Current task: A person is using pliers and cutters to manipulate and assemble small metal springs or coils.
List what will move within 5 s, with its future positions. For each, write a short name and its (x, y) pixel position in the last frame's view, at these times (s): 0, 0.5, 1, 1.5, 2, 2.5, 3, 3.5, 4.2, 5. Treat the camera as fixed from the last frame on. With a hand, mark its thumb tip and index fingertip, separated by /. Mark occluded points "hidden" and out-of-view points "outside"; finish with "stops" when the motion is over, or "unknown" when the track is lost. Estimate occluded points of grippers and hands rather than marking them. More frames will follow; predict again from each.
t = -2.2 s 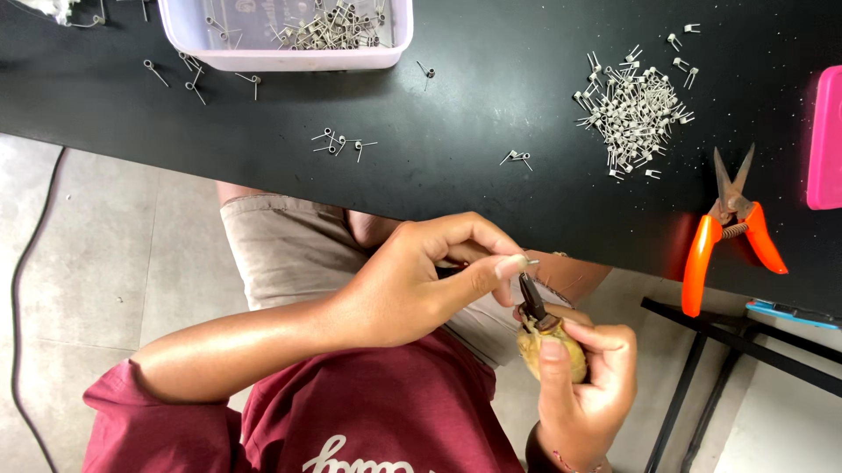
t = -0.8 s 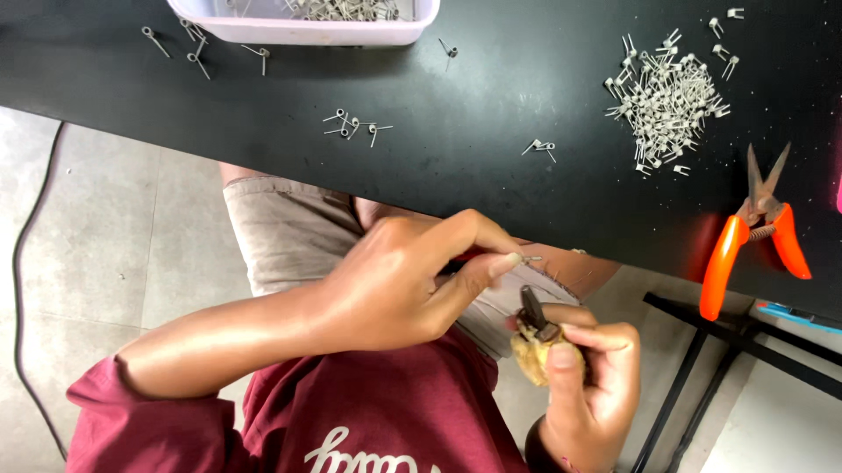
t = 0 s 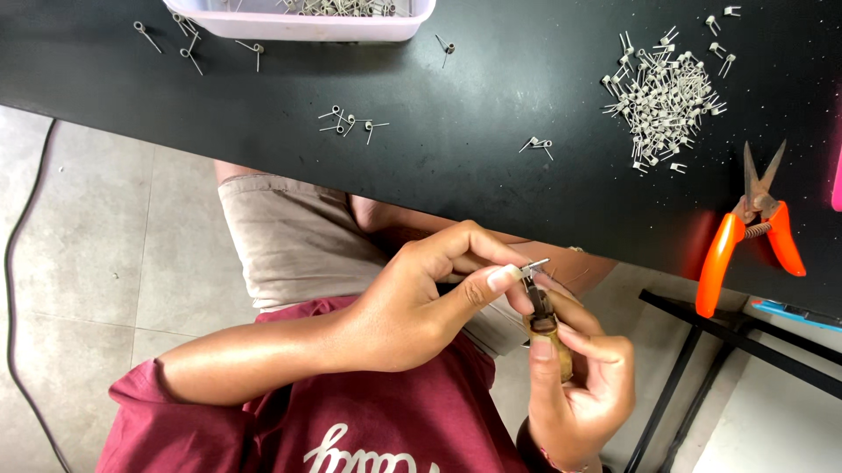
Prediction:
yellow-handled pliers: (545, 328) (538, 339) (545, 339) (544, 337) (555, 338) (555, 343) (554, 344) (555, 346) (561, 349) (560, 342)
small red and black screwdriver: (529, 267) (537, 276) (535, 272) (535, 270) (544, 255) (551, 265) (483, 261) (522, 286) (495, 294) (518, 282)
small metal coil: (525, 271) (532, 281) (529, 276) (530, 275) (542, 256) (545, 267) (533, 268) (534, 286) (540, 294) (540, 290)
left hand: (510, 276)/(526, 274) (515, 285)/(525, 287) (515, 277)/(529, 280) (514, 278)/(523, 283) (531, 259)/(541, 234) (533, 275)/(544, 242) (515, 258)/(529, 248) (503, 270)/(538, 288) (521, 307)/(537, 280) (535, 305)/(536, 275)
right hand: (542, 341)/(563, 342) (567, 343)/(572, 335) (553, 350)/(568, 338) (546, 350)/(565, 343) (552, 345)/(572, 352) (553, 355)/(575, 359) (549, 354)/(571, 360) (555, 357)/(578, 357) (560, 357)/(584, 358) (559, 350)/(582, 348)

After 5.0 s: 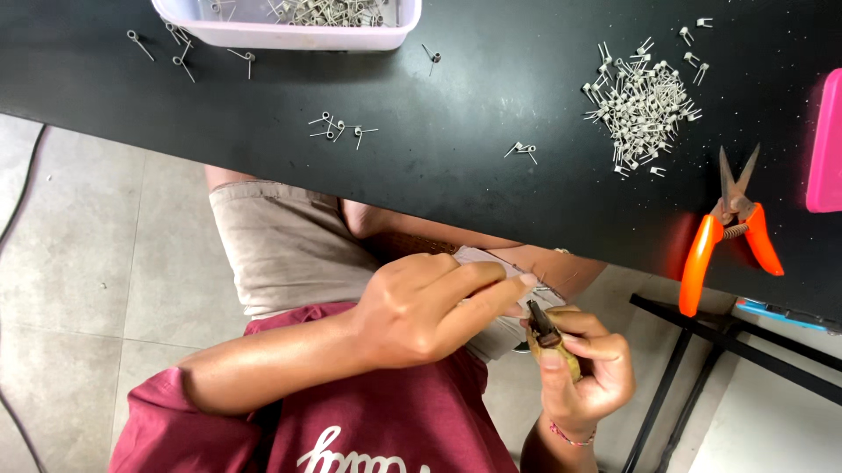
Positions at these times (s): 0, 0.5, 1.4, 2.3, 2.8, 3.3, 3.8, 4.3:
yellow-handled pliers: (550, 343) (546, 333) (548, 332) (551, 333) (547, 335) (552, 348) (552, 350) (553, 361)
small red and black screwdriver: (507, 284) (517, 279) (523, 276) (472, 272) (477, 274) (482, 276) (478, 274) (494, 293)
small metal coil: (529, 292) (522, 280) (528, 276) (535, 274) (532, 275) (537, 286) (536, 288) (538, 300)
left hand: (523, 306)/(524, 277) (500, 273)/(524, 285) (508, 268)/(521, 277) (515, 281)/(526, 250) (499, 278)/(525, 272) (530, 282)/(530, 277) (525, 282)/(527, 280) (507, 288)/(521, 300)
right hand: (549, 351)/(571, 349) (542, 340)/(565, 342) (545, 338)/(566, 341) (549, 340)/(573, 343) (543, 344)/(566, 347) (552, 356)/(573, 360) (551, 360)/(571, 361) (563, 370)/(577, 366)

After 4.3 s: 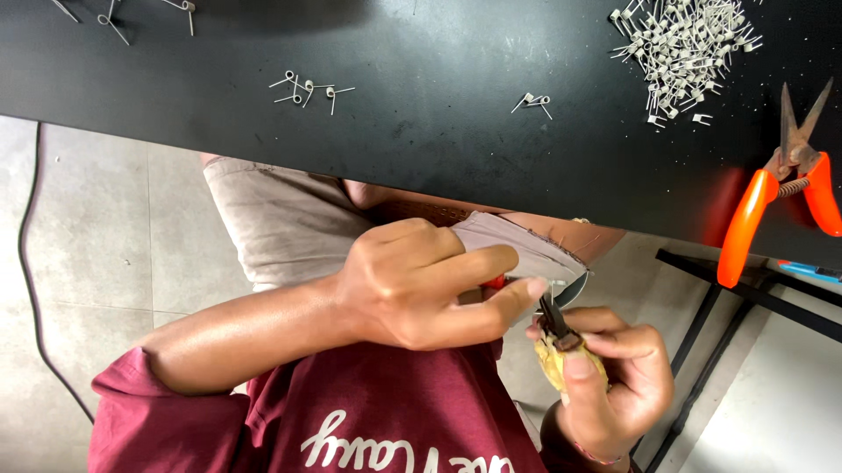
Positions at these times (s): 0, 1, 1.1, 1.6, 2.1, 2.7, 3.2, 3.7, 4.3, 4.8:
yellow-handled pliers: (566, 347) (525, 365) (531, 376) (548, 363) (559, 361) (533, 361) (532, 349) stops
small red and black screwdriver: (493, 281) (512, 408) (513, 402) (504, 384) (504, 360) (428, 322) (439, 285) (446, 275) (436, 286) (451, 289)
small metal coil: (547, 284) (483, 361) (490, 366) (491, 360) (500, 355) hidden hidden hidden hidden hidden
left hand: (509, 276)/(525, 289) (493, 378)/(490, 376) (491, 370)/(490, 373) (490, 355)/(496, 364) (487, 349)/(501, 350) (491, 356)/(480, 357) (502, 297)/(488, 313) (500, 279)/(496, 288) (507, 283)/(505, 291) (511, 293)/(508, 295)
right hand: (577, 358)/(593, 351) (521, 388)/(518, 322) (521, 392)/(538, 369) (544, 392)/(566, 376) (557, 378)/(573, 358) (544, 376)/(549, 356) (537, 369)/(561, 356) (533, 361)/(560, 348) (542, 363)/(565, 353) (539, 365)/(566, 350)

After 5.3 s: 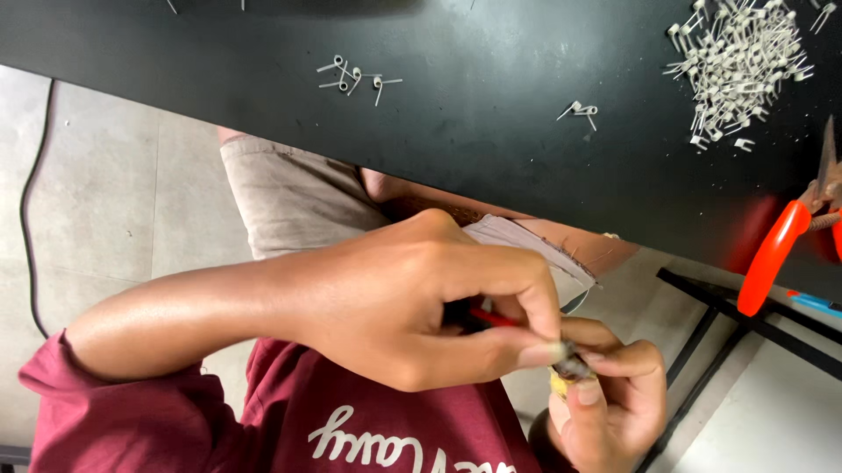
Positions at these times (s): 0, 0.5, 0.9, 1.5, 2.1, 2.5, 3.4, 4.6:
yellow-handled pliers: (571, 372) (569, 442) (570, 447) (591, 455) (590, 438) (592, 417) (586, 345) (527, 308)
small red and black screwdriver: (484, 317) (490, 362) (495, 331) (511, 341) (520, 345) (521, 342) (471, 352) (628, 253)
orange-handled cutters: (818, 206) (818, 206) (818, 206) (818, 206) (818, 206) (818, 206) (818, 206) (832, 303)
left hand: (545, 352)/(534, 350) (515, 432)/(526, 392) (498, 422)/(493, 356) (545, 409)/(558, 403) (547, 398)/(569, 400) (547, 409)/(590, 399) (536, 398)/(558, 383) (736, 278)/(726, 273)
right hand: (584, 384)/(595, 369) (538, 443)/(606, 455) (543, 419)/(607, 464) (566, 434)/(623, 464) (548, 412)/(593, 419) (556, 405)/(599, 396) (540, 328)/(581, 327) (829, 356)/outside

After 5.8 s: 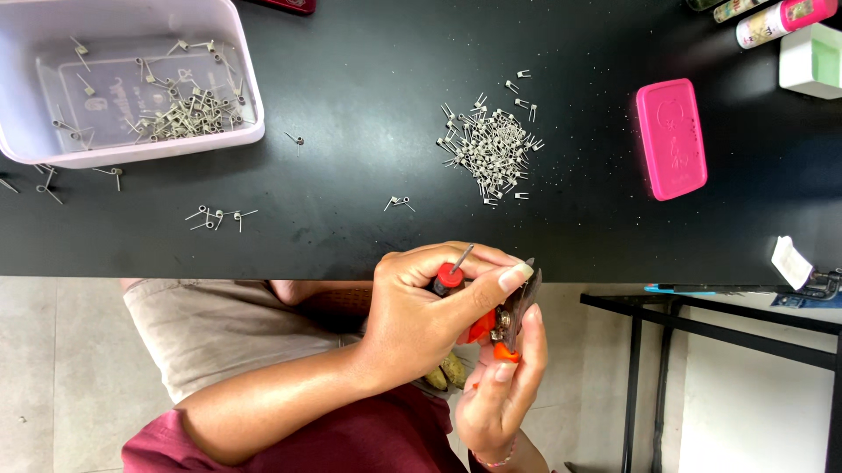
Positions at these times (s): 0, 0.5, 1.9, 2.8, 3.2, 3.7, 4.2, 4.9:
small red and black screwdriver: (449, 276) (433, 272) (374, 334) hidden hidden hidden (354, 306) (369, 298)
orange-handled cutters: (505, 325) (587, 300) (597, 223) stops
small metal coil: (530, 268) hidden (465, 193) stops
left hand: (514, 269)/(514, 289) (474, 284)/(479, 270) (392, 337)/(390, 337) (357, 318)/(358, 300) (321, 314)/(324, 296) (352, 321)/(354, 296) (370, 305)/(362, 301) (368, 304)/(365, 305)
right hand: (509, 365)/(531, 313) (572, 325)/(631, 300) (423, 281)/(415, 261) (442, 265)/(430, 252) (409, 243)/(412, 217) (476, 269)/(473, 262) (479, 314)/(486, 322) unknown

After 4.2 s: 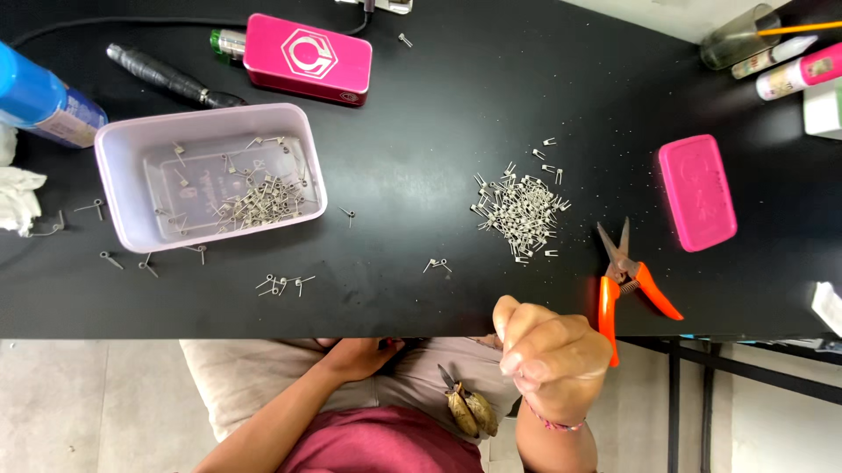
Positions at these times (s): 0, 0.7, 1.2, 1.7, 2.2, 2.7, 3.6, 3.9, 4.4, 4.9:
yellow-handled pliers: (466, 403) (466, 403) (466, 403) (466, 403) (466, 403) (466, 403) (449, 400) (464, 407) (509, 405) (504, 404)
small red and black screwdriver: (385, 344) (400, 336) (394, 341) (389, 343) (397, 378) (423, 422) (475, 380) (483, 377) (470, 363) (470, 356)
small metal coil: (443, 263) (443, 263) (443, 263) (443, 259) (476, 345) (488, 403) (470, 375) (482, 370) (475, 352) (474, 349)
left hand: (401, 343)/(393, 338) (399, 343)/(396, 343) (399, 344)/(398, 343) (398, 345)/(397, 344) (416, 384)/(417, 361) (453, 426)/(456, 404) (465, 373)/(462, 394) (471, 381)/(474, 382) (457, 369)/(464, 369) (457, 365)/(469, 357)

